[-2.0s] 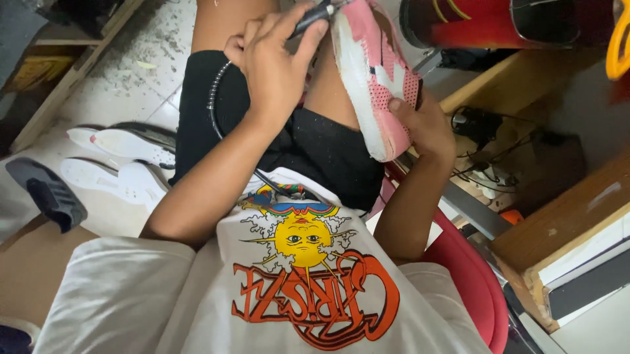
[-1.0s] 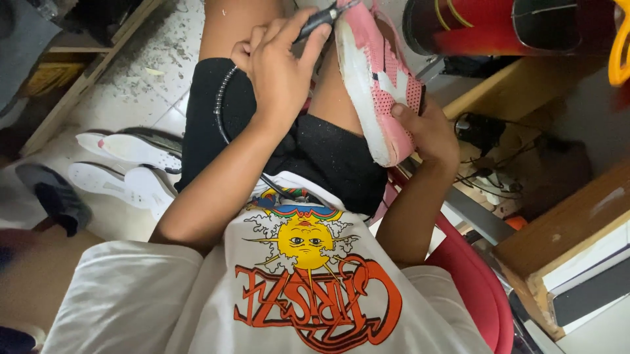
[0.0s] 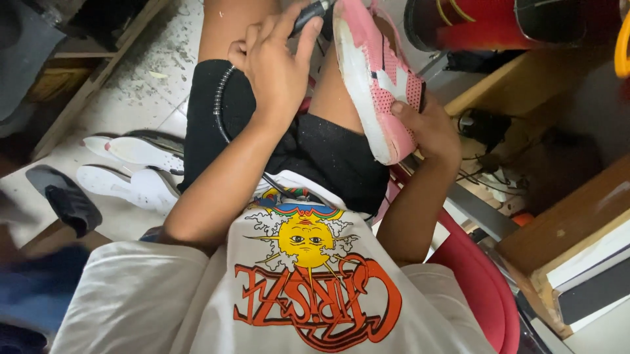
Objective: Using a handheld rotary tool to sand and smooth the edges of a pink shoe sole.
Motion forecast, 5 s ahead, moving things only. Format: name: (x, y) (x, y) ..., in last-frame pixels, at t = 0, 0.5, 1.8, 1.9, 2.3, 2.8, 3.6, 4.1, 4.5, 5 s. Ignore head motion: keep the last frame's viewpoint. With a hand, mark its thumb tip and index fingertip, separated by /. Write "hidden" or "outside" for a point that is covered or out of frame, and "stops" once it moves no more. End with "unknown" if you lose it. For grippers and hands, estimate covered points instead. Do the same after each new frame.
pink sneaker with white sole: (378, 79) (376, 80) (391, 55) (366, 48) (301, 42) (380, 57) (367, 62) stops
black handheld rotary tool: (309, 15) (316, 26) outside outside (163, 11) (211, 1) (292, 48) (298, 52) (296, 49) (302, 54)
left hand: (315, 25)/(306, 7) (324, 40)/(317, 23) (280, 19)/(252, 15) (291, 51)/outside (291, 87)/outside (252, 45)/outside (296, 57)/(294, 42) (299, 60)/(297, 45) (301, 60)/(299, 45) (304, 62)/(302, 46)
right hand: (393, 102)/(393, 83) (394, 100)/(391, 79) (396, 132)/(401, 104) (374, 123)/(378, 97) (335, 100)/(408, 4) (344, 112)/outside (349, 90)/(340, 16) (348, 93)/(334, 28) (351, 91)/(339, 25) (350, 91)/(340, 30)

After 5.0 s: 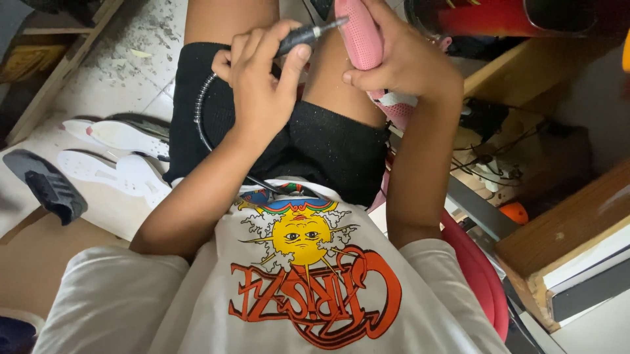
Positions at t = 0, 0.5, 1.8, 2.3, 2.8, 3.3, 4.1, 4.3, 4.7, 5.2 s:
pink sneaker with white sole: (372, 49) (371, 50) (371, 61) (371, 62) (369, 62) (369, 60) stops
black handheld rotary tool: (300, 37) (299, 38) (299, 55) (302, 57) (302, 53) (302, 53) (300, 47) (300, 46) (300, 49) (299, 52)
left hand: (302, 46)/(300, 29) (301, 46)/(298, 30) (306, 64)/(302, 48) (309, 67)/(306, 50) (308, 63)/(304, 47) (309, 62)/(304, 46) (308, 58)/(302, 44) (308, 57)/(300, 42) (306, 57)/(299, 42) (304, 62)/(299, 48)
right hand: (350, 79)/(341, 12) (349, 83)/outside (343, 99)/(366, 14) (346, 95)/(369, 18) (344, 96)/(366, 18) (344, 95)/(365, 17) (343, 96)/(360, 20) (343, 97)/(357, 21) (343, 96)/(353, 23) (342, 96)/(358, 20)

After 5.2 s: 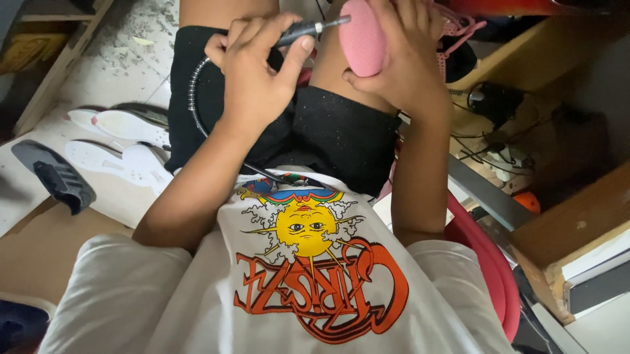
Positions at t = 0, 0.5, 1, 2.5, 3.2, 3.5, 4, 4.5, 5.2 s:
pink sneaker with white sole: (370, 40) (377, 37) (393, 52) (381, 55) (379, 55) (379, 54) (384, 55) (364, 5) (349, 22)
black handheld rotary tool: (300, 31) (302, 28) (296, 43) (313, 46) (313, 44) (313, 47) (312, 42) (287, 36) (313, 44)
left hand: (306, 43)/(301, 28) (310, 39)/(304, 23) (306, 52)/(302, 34) (319, 56)/(315, 37) (321, 56)/(316, 38) (320, 56)/(316, 38) (318, 52)/(313, 34) (297, 47)/(295, 28) (322, 52)/(317, 36)
right hand: (347, 80)/outside (348, 79)/outside (359, 91)/(398, 5) (342, 83)/(381, 19) (345, 83)/(379, 17) (345, 84)/(379, 15) (353, 87)/(387, 17) (342, 42)/outside (331, 50)/outside

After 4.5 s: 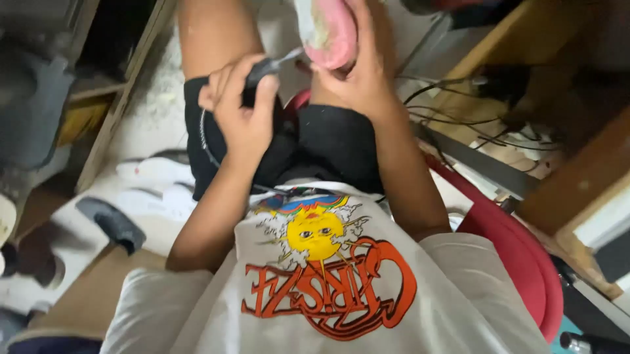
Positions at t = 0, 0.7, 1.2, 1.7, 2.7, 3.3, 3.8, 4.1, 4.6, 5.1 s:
pink sneaker with white sole: (328, 28) (320, 44) stops
black handheld rotary tool: (262, 69) (287, 70) (284, 68) (279, 61) (281, 62) (279, 58) (286, 74) (285, 73) (284, 76) (281, 69)
left hand: (271, 76)/(268, 60) (296, 75)/(290, 63) (293, 73)/(286, 59) (291, 71)/(283, 58) (290, 67)/(283, 56) (288, 66)/(280, 55) (296, 77)/(290, 66) (297, 79)/(290, 67) (296, 82)/(289, 69) (292, 77)/(284, 64)
right hand: (317, 62)/outside (311, 71)/(329, 13) (307, 74)/(327, 15) (308, 78)/(323, 19) (304, 74)/(324, 20) (308, 76)/(320, 19) (310, 77)/(321, 17) (311, 77)/(320, 18) (314, 74)/(320, 17) (315, 79)/(320, 23)

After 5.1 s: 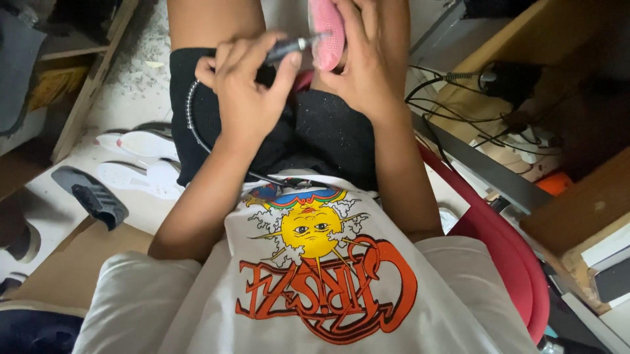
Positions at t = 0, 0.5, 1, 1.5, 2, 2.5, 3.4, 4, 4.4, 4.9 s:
pink sneaker with white sole: (328, 26) (333, 28) (329, 30) (329, 35) (328, 24) (331, 29) (335, 18) (350, 24) (345, 27) (345, 20)
black handheld rotary tool: (285, 48) (286, 40) (283, 28) (278, 25) (286, 45) (277, 19) (262, 22) (289, 44) (297, 39) (300, 31)
left hand: (297, 59)/(289, 43) (297, 45)/(287, 32) (292, 35)/(281, 23) (289, 36)/(277, 23) (295, 46)/(285, 33) (288, 25)/(275, 14) (271, 27)/(266, 14) (301, 54)/(294, 36) (309, 48)/(301, 28) (310, 38)/(302, 23)
right hand: (321, 62)/outside (317, 60)/(341, 8) (321, 66)/(345, 1) (325, 68)/(334, 7) (328, 67)/(332, 3) (327, 72)/(334, 9) (335, 65)/(364, 31) (344, 65)/(375, 22) (342, 63)/(366, 20) (341, 63)/(368, 22)

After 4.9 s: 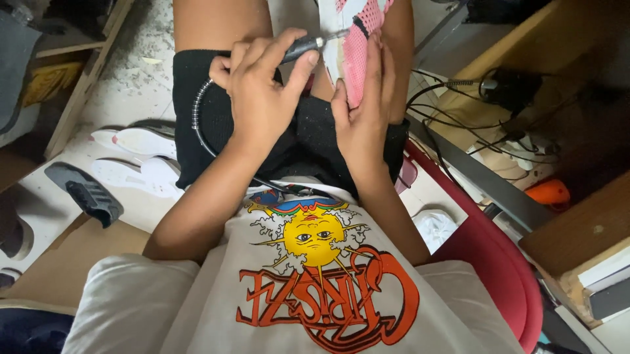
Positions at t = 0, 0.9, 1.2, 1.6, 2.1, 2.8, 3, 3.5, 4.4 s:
black handheld rotary tool: (303, 46) (306, 47) (303, 33) (305, 33) (308, 30) (306, 24) (308, 26) (308, 30) (305, 18)
left hand: (314, 54)/(306, 38) (315, 53)/(309, 39) (315, 42)/(306, 28) (317, 41)/(309, 27) (319, 38)/(310, 24) (319, 36)/(310, 20) (321, 36)/(312, 20) (322, 39)/(312, 22) (316, 32)/(309, 17)
right hand: (344, 79)/(373, 40) (347, 81)/(376, 41) (347, 82)/(376, 39) (349, 83)/(376, 40) (351, 86)/(379, 39) stops

